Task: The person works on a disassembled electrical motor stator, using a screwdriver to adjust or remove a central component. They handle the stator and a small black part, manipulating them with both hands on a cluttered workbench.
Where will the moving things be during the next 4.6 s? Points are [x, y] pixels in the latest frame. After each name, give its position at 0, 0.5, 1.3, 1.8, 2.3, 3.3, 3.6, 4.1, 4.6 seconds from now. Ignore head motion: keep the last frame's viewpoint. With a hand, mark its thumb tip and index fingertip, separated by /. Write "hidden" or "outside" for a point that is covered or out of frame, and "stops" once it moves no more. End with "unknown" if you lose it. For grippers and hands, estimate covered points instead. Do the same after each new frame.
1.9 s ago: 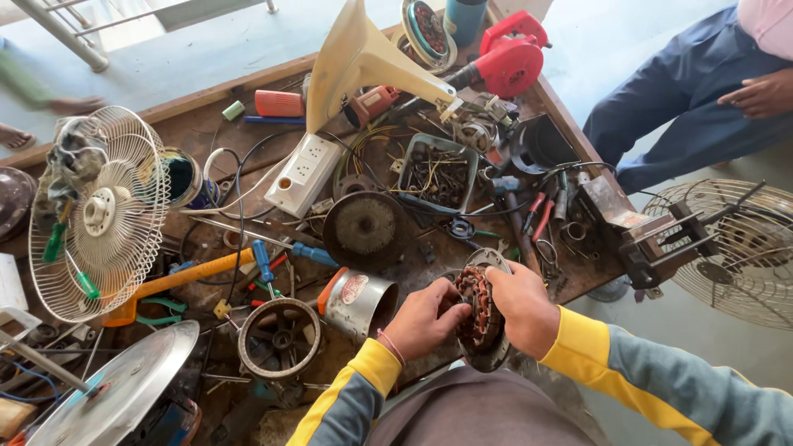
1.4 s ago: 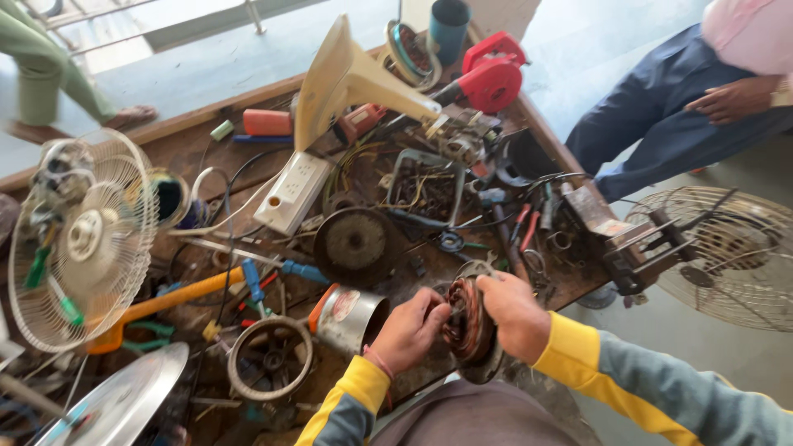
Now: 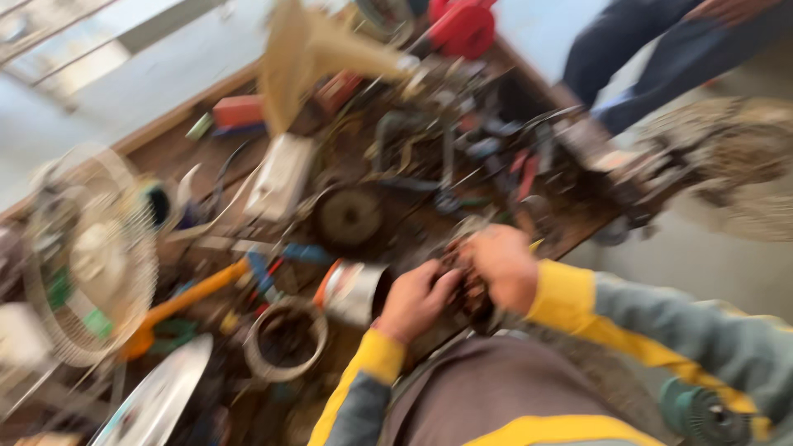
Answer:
left hand: [454, 275]/[442, 284] [460, 284]/[451, 265] [460, 282]/[449, 263] [436, 322]/[431, 321] [432, 321]/[430, 316] [435, 311]/[441, 285] [436, 299]/[445, 279] [435, 295]/[442, 274] [437, 292]/[443, 281]
right hand: [462, 247]/[454, 249] [478, 231]/[468, 231] [482, 233]/[474, 234] [485, 233]/[477, 234] [490, 232]/[479, 233] [489, 227]/[480, 227] stops

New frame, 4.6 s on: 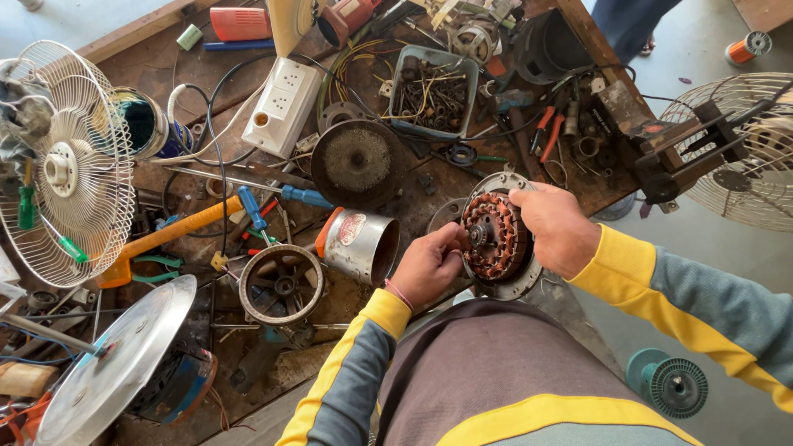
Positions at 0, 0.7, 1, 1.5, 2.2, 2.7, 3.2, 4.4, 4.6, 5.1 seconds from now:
left hand: [457, 255]/[466, 244] [458, 252]/[466, 240] [459, 255]/[470, 240] [454, 252]/[453, 245] [480, 246]/[469, 225] [481, 246]/[469, 230] [479, 245]/[467, 230] [473, 232]/[457, 252] [469, 225]/[461, 253] [441, 246]/[438, 214]
right hand: [512, 192]/[502, 191] [512, 191]/[504, 190] [514, 193]/[505, 190] [511, 194]/[503, 191] [500, 191]/[488, 190] [505, 195]/[493, 193] stops

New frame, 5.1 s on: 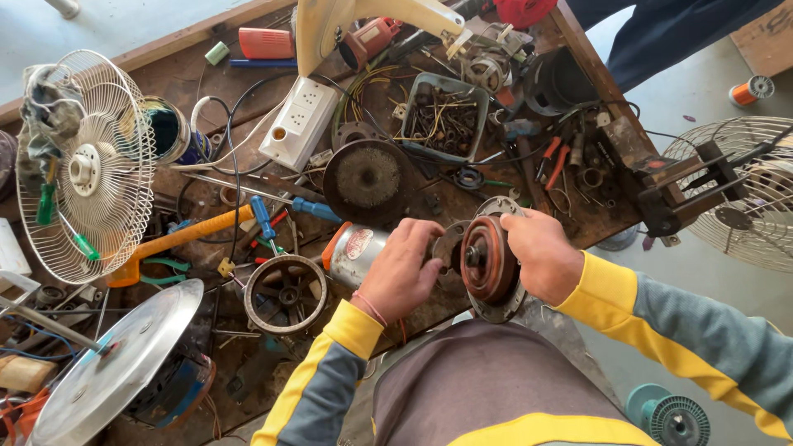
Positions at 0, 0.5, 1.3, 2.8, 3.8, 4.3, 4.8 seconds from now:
copper-wound motor stator in round metal cover: [491, 259] [489, 260] [492, 260] [493, 245] [478, 243] [476, 224] [484, 235]
left hand: [441, 263]/[440, 232] [455, 257]/[451, 254] [479, 264]/[469, 248] [511, 248]/[498, 227] [492, 246]/[488, 238] [426, 243]/[419, 224] [155, 206]/[124, 206]
right hand: [504, 218]/[494, 219] [500, 221]/[491, 220] [502, 216]/[492, 215] [522, 255]/[511, 245] [517, 255]/[507, 255] [517, 246]/[507, 250] [513, 250]/[507, 249]

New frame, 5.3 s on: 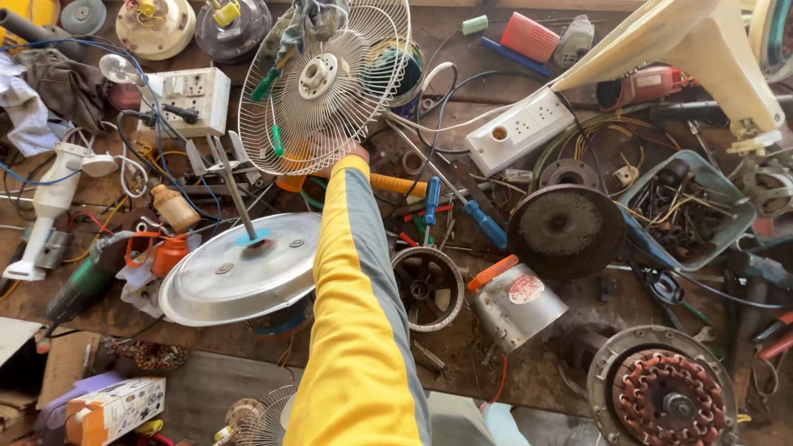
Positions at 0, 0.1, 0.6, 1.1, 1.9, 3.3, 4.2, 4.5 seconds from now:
copper-wound motor stator in round metal cover: [663, 394] [666, 399] [625, 393] [598, 385] [610, 380] stops
small black metal bearing puller: hidden hidden [361, 148] [540, 350] outside outside outside outside
left hand: [356, 151]/[344, 142] [359, 151]/[348, 142] [367, 144]/[360, 134] [522, 339]/[538, 338] outside outside outside outside
right hand: [635, 403]/[626, 393] [648, 398]/[640, 389] outside/[657, 433] [649, 439]/[642, 432] outside outside outside outside

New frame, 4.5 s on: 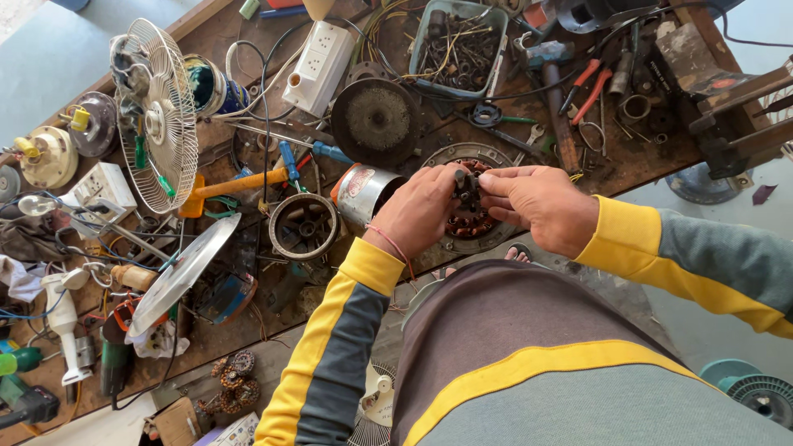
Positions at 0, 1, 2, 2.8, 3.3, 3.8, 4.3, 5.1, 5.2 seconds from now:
small black metal bearing puller: [466, 188] [462, 198] [494, 193] [498, 188] [506, 180] [511, 178] [517, 180] [516, 175] [507, 176]
left hand: [454, 202]/[463, 176] [450, 205]/[463, 180] [496, 193]/[510, 179] [507, 191]/[521, 176] [517, 179]/[529, 162] [550, 177]/[525, 155] [546, 166]/[531, 158] [548, 155]/[528, 153] [543, 162]/[507, 161]
right hand: [487, 178]/[485, 179] [495, 196]/[483, 201] [497, 204]/[480, 219] [502, 186]/[482, 212] [501, 180]/[484, 202] [504, 183]/[486, 205] [505, 179]/[484, 203] [502, 177]/[491, 197] [504, 177]/[490, 197]

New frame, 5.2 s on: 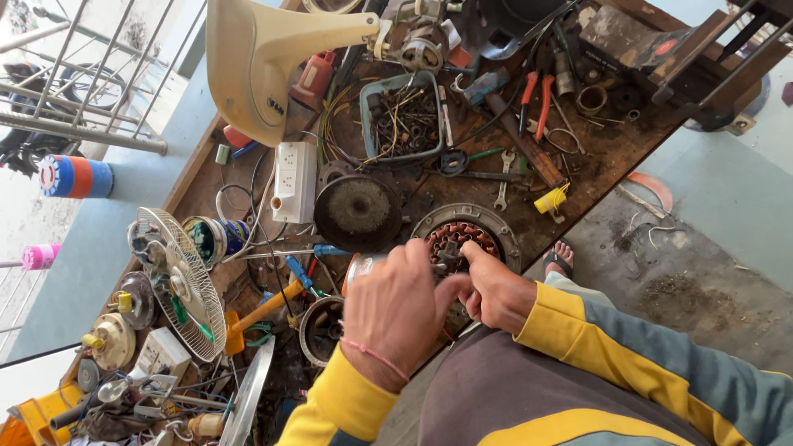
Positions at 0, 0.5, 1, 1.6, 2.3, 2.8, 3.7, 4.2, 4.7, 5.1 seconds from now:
small black metal bearing puller: [450, 260] [456, 262] [456, 257] [465, 263] [462, 262] [463, 260] [462, 258] [472, 274] hidden hidden
left hand: [452, 265]/[422, 274] [457, 273]/[431, 262] [452, 273]/[435, 269] [452, 275]/[439, 267] [455, 285]/[428, 267] [454, 281]/[434, 274] [463, 283]/[438, 281] [458, 287]/[438, 277] [458, 285]/[440, 278] [461, 288]/[453, 277]
right hand: [463, 242]/[458, 268] [464, 240]/[461, 270] [463, 244]/[460, 273] [465, 241]/[467, 268] [467, 244]/[468, 273] [468, 242]/[468, 266] [467, 245]/[472, 273] stops

